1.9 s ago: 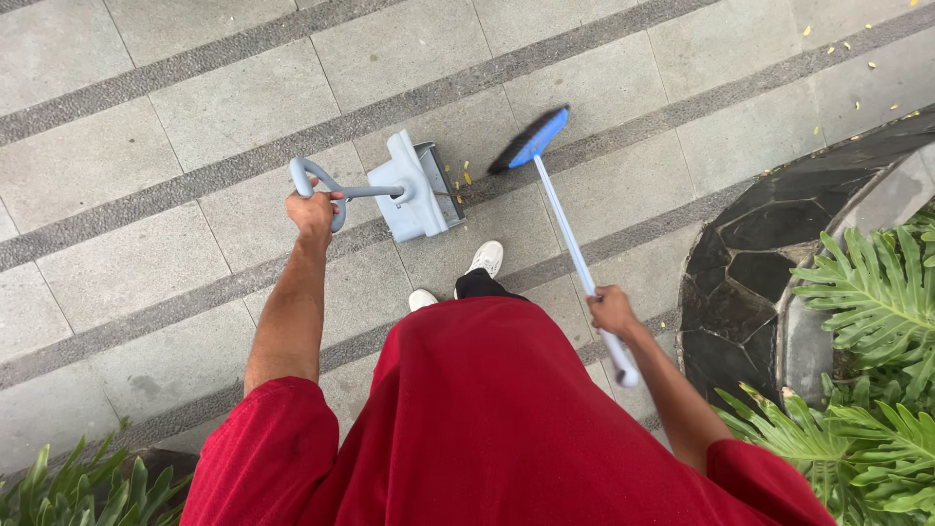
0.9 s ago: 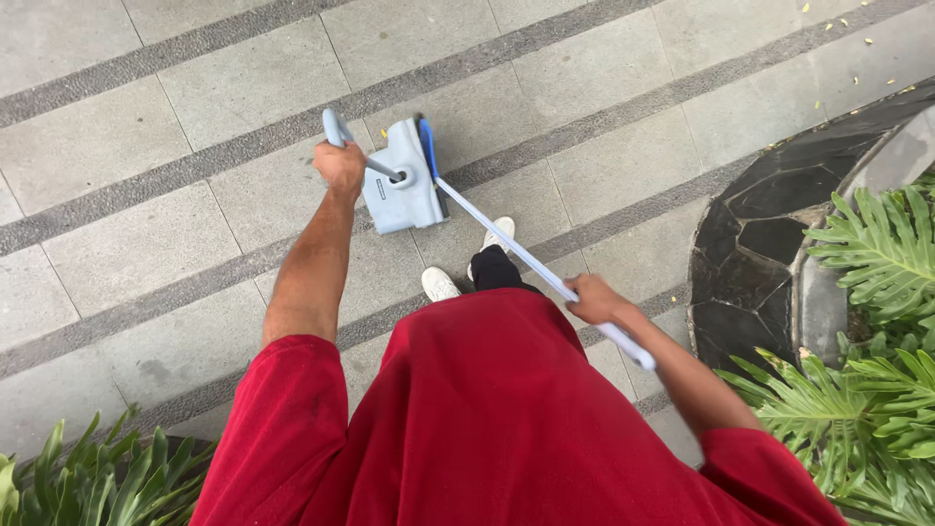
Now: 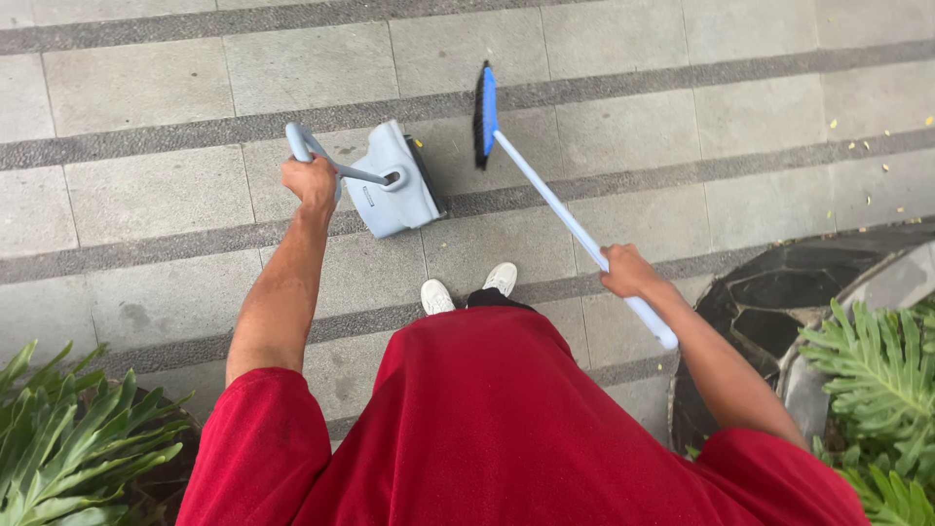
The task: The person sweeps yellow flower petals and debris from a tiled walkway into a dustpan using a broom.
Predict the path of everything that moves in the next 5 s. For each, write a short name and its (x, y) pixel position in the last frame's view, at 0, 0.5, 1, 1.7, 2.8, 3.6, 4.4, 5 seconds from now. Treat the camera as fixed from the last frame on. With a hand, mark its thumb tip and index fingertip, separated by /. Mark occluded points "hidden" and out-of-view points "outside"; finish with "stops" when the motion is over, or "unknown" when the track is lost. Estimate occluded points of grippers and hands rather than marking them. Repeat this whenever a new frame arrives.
blue broom with black bristles: (538, 183) (450, 200) (450, 194) (542, 265) (643, 308) (876, 178) outside outside
light blue long-handled dustpan: (390, 180) (357, 182) (346, 191) (390, 266) (481, 281) (908, 45) outside outside
left hand: (318, 159)/(321, 159) (279, 163)/(279, 161) (274, 206)/(270, 196) (353, 266)/(360, 262) (459, 235)/(453, 238) outside outside outside
right hand: (605, 274)/(604, 261) (532, 249)/(525, 245) (515, 255)/(513, 249) (605, 364)/(603, 346) (633, 381)/(636, 392) (849, 228)/(838, 245) outside outside

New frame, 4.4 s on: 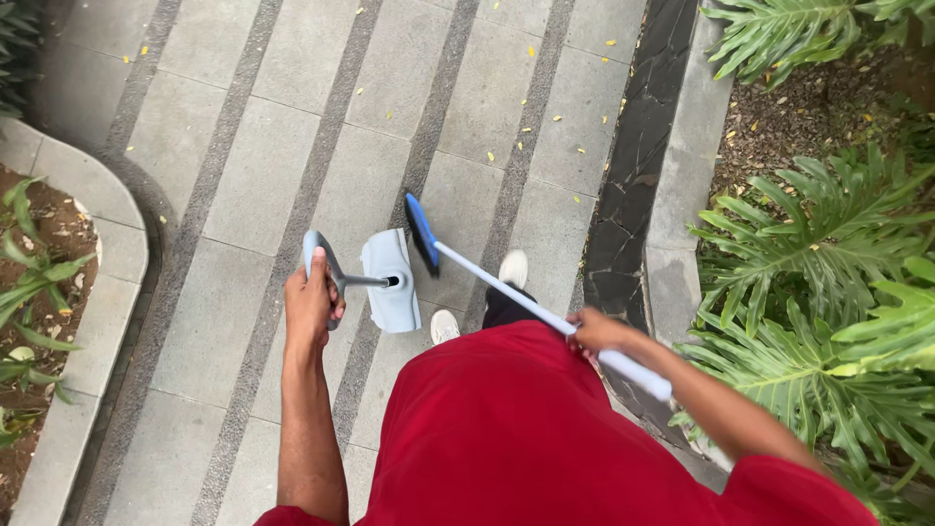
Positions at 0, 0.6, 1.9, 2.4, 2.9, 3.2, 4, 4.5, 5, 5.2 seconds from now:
blue broom with black bristles: (482, 275) (583, 66) (628, 56) (594, 303) (626, 89) (629, 77) outside outside outside outside
light blue long-handled dustpan: (390, 281) (474, 111) (553, 10) outside (569, 8) (550, 19) outside outside outside outside
left hand: (315, 252)/(327, 281) (391, 95)/(407, 128) outside outside outside outside outside outside outside outside
right hand: (570, 339)/(564, 328) (638, 137)/(638, 139) (631, 157)/(633, 154) (570, 373)/(582, 381) (586, 195)/(593, 193) (592, 199)/(599, 200) (665, 55)/(668, 53) outside outside outside

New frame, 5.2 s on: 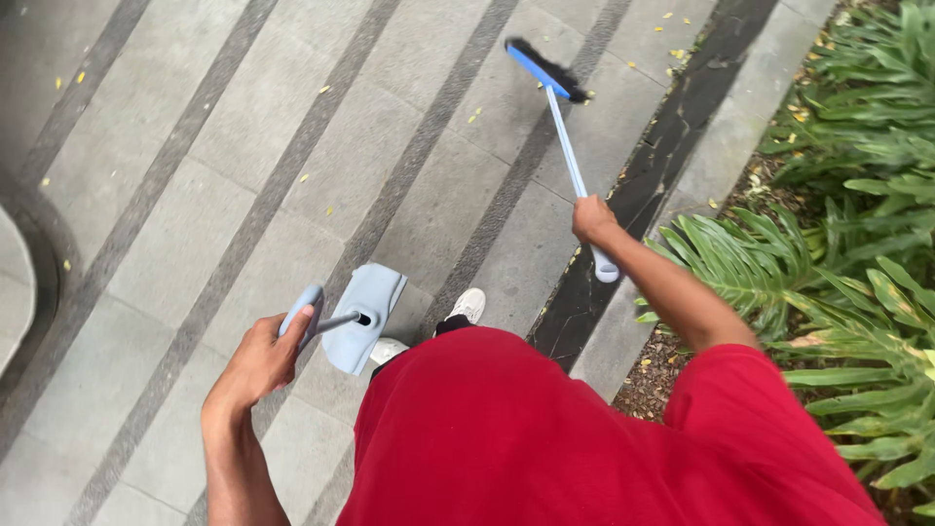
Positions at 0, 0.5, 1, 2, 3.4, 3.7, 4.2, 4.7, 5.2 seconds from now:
blue broom with black bristles: (562, 134) (331, 344) (391, 198) (250, 92) outside outside outside outside outside
light blue long-handled dustpan: (362, 317) (232, 455) outside outside outside outside outside outside outside
left hand: (309, 311)/(296, 355) (189, 455)/(191, 502) outside outside outside outside outside outside outside
right hand: (583, 222)/(583, 217) (423, 347)/(426, 341) (447, 249)/(457, 235) (315, 155)/(329, 146) outside/(4, 156) outside outside outside outside

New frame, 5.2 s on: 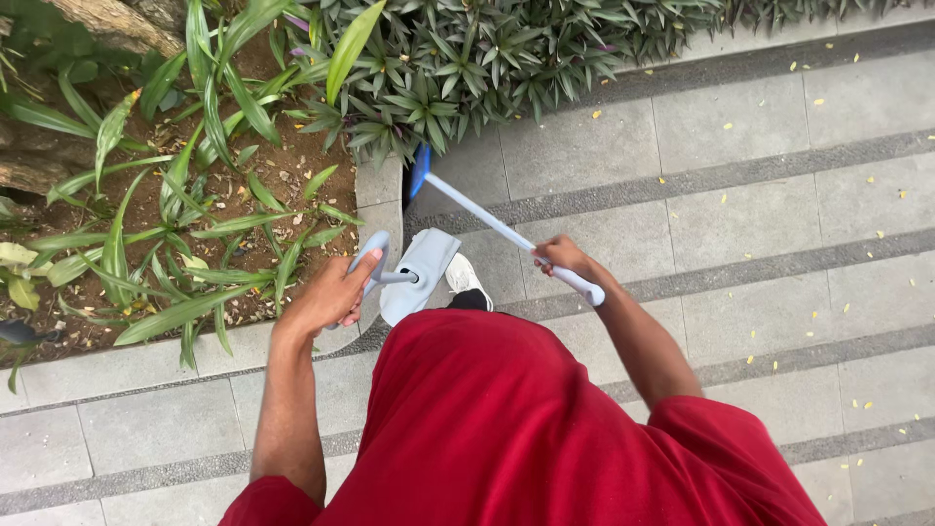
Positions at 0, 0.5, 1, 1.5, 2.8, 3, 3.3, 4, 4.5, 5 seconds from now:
blue broom with black bristles: (476, 210) (654, 190) (521, 182) (670, 165) (681, 232) (617, 232) (714, 225) (714, 186) (908, 192) (843, 105)
light blue long-handled dustpan: (413, 276) (411, 232) (455, 220) (495, 211) (537, 222) (584, 209) (664, 177) (737, 151) (834, 85) (914, 0)
left hand: (377, 252)/(361, 294) (382, 209)/(371, 252) (448, 209)/(434, 253) (481, 204)/(463, 246) (546, 184)/(508, 207) (597, 166)/(553, 184) (669, 156)/(622, 167) (755, 108)/(707, 124) (838, 30)/(795, 48) outside/(869, 3)
right hand: (540, 252)/(539, 258) (681, 268)/(685, 275) (598, 248)/(598, 239) (705, 249)/(710, 253) (661, 319)/(668, 330) (635, 317)/(631, 323) (708, 284)/(703, 291) (749, 272)/(738, 271) (876, 239)/(875, 242) (854, 174)/(844, 179)

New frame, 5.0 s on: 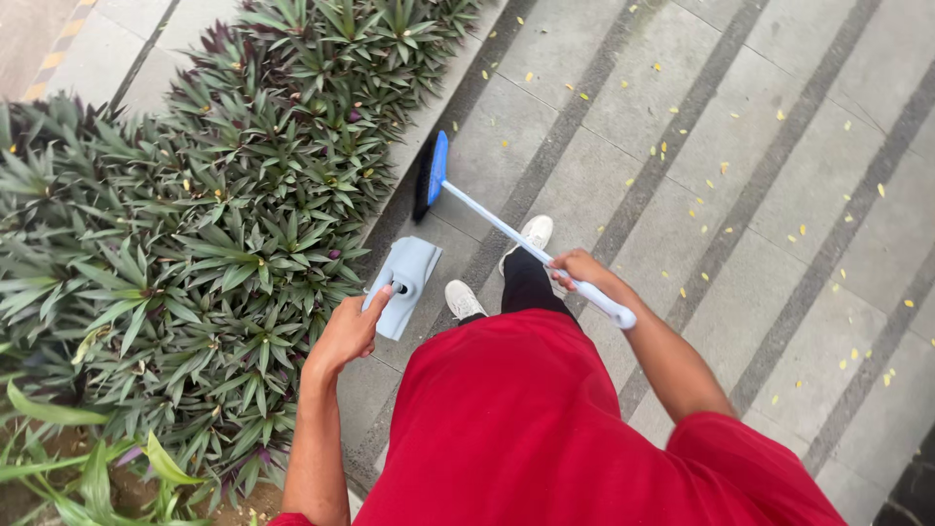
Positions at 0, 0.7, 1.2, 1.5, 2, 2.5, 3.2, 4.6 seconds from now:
blue broom with black bristles: (494, 221) (579, 90) (653, 39) (566, 54) (632, 7) (567, 31) outside (725, 15)
light blue long-handled dustpan: (400, 286) (443, 212) (491, 144) (500, 86) (467, 14) outside outside outside
left hand: (387, 288)/(372, 327) (421, 180)/(411, 229) (448, 123)/(442, 175) (466, 75)/(454, 125) outside/(431, 45) outside/(416, 9) outside/(455, 16) outside
right hand: (551, 262)/(550, 268) (636, 144)/(631, 150) (666, 114)/(672, 122) (617, 99)/(620, 107) (666, 90)/(673, 96) (630, 83)/(626, 88) (644, 4)/(643, 6) (777, 88)/(775, 86)

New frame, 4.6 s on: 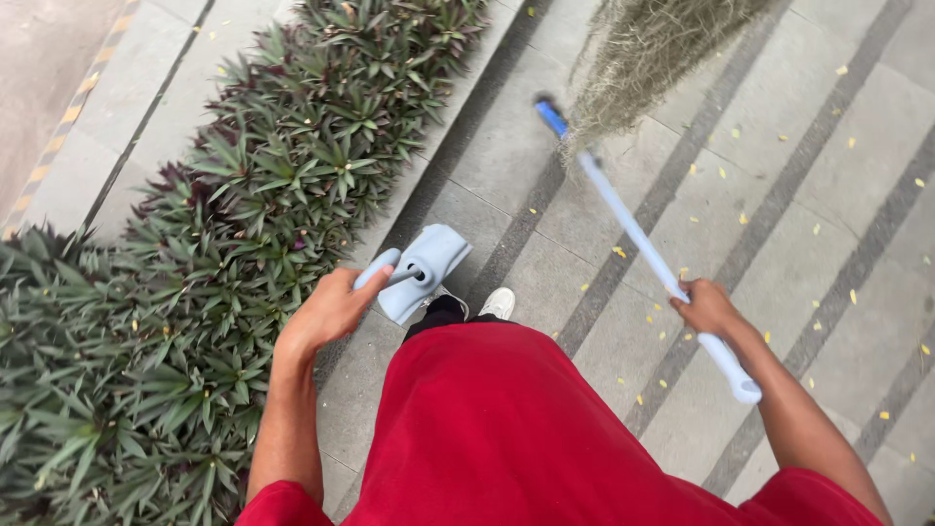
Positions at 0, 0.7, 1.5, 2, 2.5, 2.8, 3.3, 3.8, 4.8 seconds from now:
blue broom with black bristles: (621, 213) (611, 235) (630, 329) (715, 290) (608, 375) (660, 306) (554, 525) (635, 459) (771, 484)
light blue long-handled dustpan: (421, 272) (455, 301) (509, 279) (517, 296) (457, 320) (420, 334) (449, 358) (545, 394) (800, 478)
left hand: (386, 269)/(361, 308) (417, 285)/(389, 318) (487, 279)/(443, 298) (484, 277)/(438, 295) (441, 311)/(404, 315) (404, 348)/(378, 338) (458, 364)/(422, 342) (515, 398)/(483, 370) (840, 443)/(788, 413)
right hand: (668, 299)/(670, 289) (652, 324)/(655, 315) (670, 437)/(672, 423) (701, 388)/(702, 383) (633, 460)/(641, 454) (630, 387)/(637, 381) outside (590, 482)/(586, 488) (723, 498)/(721, 504)

